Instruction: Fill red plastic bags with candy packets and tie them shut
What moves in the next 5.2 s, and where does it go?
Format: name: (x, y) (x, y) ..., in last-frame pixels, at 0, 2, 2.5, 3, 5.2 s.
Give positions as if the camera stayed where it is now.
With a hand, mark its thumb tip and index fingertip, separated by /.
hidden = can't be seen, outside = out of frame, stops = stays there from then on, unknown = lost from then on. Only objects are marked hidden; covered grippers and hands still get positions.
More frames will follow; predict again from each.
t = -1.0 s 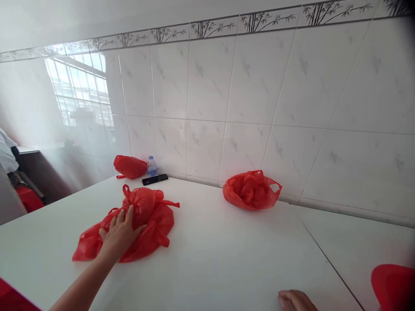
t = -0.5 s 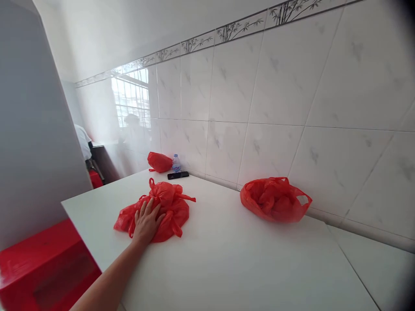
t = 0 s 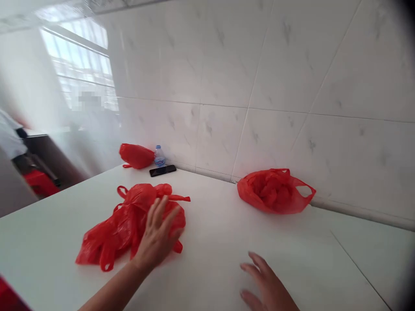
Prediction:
right hand: (237, 274)/(235, 258) (243, 243)/(238, 245) (243, 245)/(238, 245) (242, 242)/(237, 242) (304, 177)/(300, 173)

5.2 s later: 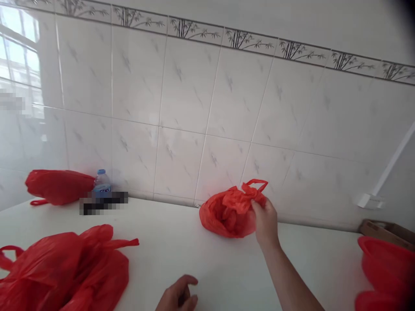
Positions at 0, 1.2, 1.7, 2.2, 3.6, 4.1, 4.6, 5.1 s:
red plastic bag: (245, 198) (236, 303) (229, 302) outside (221, 287) (222, 289) (219, 288) (223, 290)
red plastic basket: (386, 301) (386, 301) (386, 301) (386, 301) (386, 301) outside outside (336, 257)
left hand: (199, 297)/(198, 288) (202, 278)/(195, 286) (179, 261)/(175, 267) outside (193, 283)/(196, 270) (191, 278)/(192, 272) (190, 277)/(190, 267) (191, 280)/(192, 268)
right hand: (252, 202)/(250, 197) outside unknown

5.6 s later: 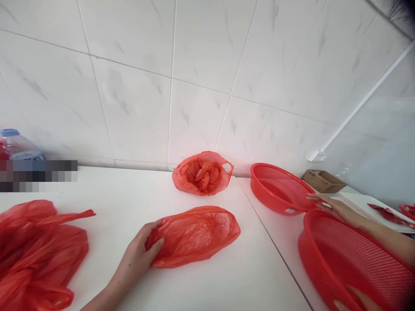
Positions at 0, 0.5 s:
red plastic basket: (383, 266) (350, 297)

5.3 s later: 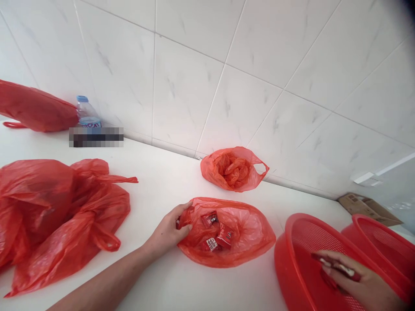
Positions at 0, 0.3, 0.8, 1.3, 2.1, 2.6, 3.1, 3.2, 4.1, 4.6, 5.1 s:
red plastic bag: (226, 232) (221, 232) (224, 233) (224, 233) (224, 236) (222, 234) (219, 231) (220, 231) (218, 227) (246, 239) (242, 223)
bunch of red candy packets: (337, 265) (248, 220) (199, 217) (199, 217) (199, 217) (199, 217) (199, 217) (199, 217) (199, 217) (222, 232) hidden
bunch of red candy packets: (218, 234) (218, 234) (218, 234) (218, 234) (218, 234) (218, 234) (218, 234) (218, 234) (218, 234) (244, 247) hidden
left hand: (189, 224)/(194, 203) (189, 224)/(193, 203) (192, 224)/(194, 202) (192, 224)/(194, 204) (186, 228)/(195, 204) (182, 224)/(188, 199) (173, 228)/(180, 230) (177, 220)/(182, 225) (179, 203)/(181, 202) (229, 186)/(230, 177) (249, 195)/(245, 195)
right hand: (319, 265)/(312, 256) (252, 227)/(244, 210) unknown

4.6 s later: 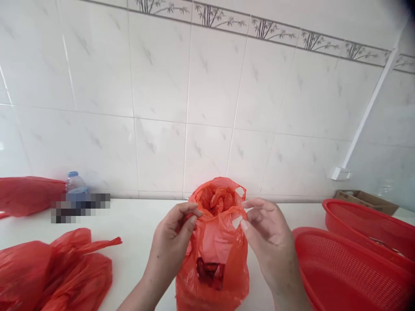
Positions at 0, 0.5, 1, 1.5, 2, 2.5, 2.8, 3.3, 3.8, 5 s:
red plastic bag: (213, 263) (214, 251) (212, 249) (217, 257) (223, 270) (219, 272) (219, 273) (219, 271) (216, 275) (209, 280)
left hand: (195, 218)/(197, 209) (215, 221)/(214, 222) (173, 213)/(179, 199) (191, 210)/(190, 214) (220, 253)/(225, 226) (215, 229)/(211, 235) (217, 232)/(210, 239) (204, 243)/(203, 248) outside/(167, 310) (187, 286)/(207, 264)
right hand: (244, 220)/(247, 206) (217, 247)/(224, 205) (260, 203)/(254, 208) (259, 210)/(235, 212) (224, 220)/(221, 233) (226, 234)/(222, 241) (231, 237)/(222, 227) (233, 219)/(228, 214) (234, 230)/(229, 225) unknown

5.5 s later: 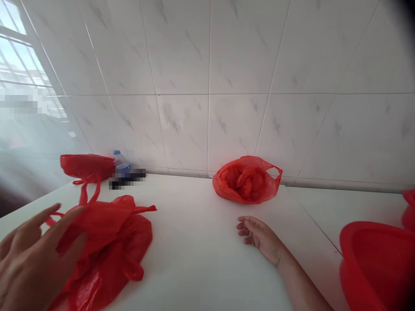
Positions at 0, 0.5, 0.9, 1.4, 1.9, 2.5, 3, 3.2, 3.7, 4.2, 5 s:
red plastic bag: (177, 243) (116, 228) stops
red plastic bag: hidden hidden (252, 169) (270, 173) (260, 245) (211, 251) (223, 230) (229, 227) (241, 244) (229, 250) (225, 256)
right hand: (246, 220)/(240, 220) (246, 191)/(243, 189) (245, 174)/(251, 161) (286, 179)/(286, 166) (267, 213)/(267, 207) (233, 253)/(231, 241) (266, 229)/(270, 230) (281, 221)/(279, 222) (245, 234)/(244, 236) (224, 257)/(226, 255) (253, 229)/(252, 224)

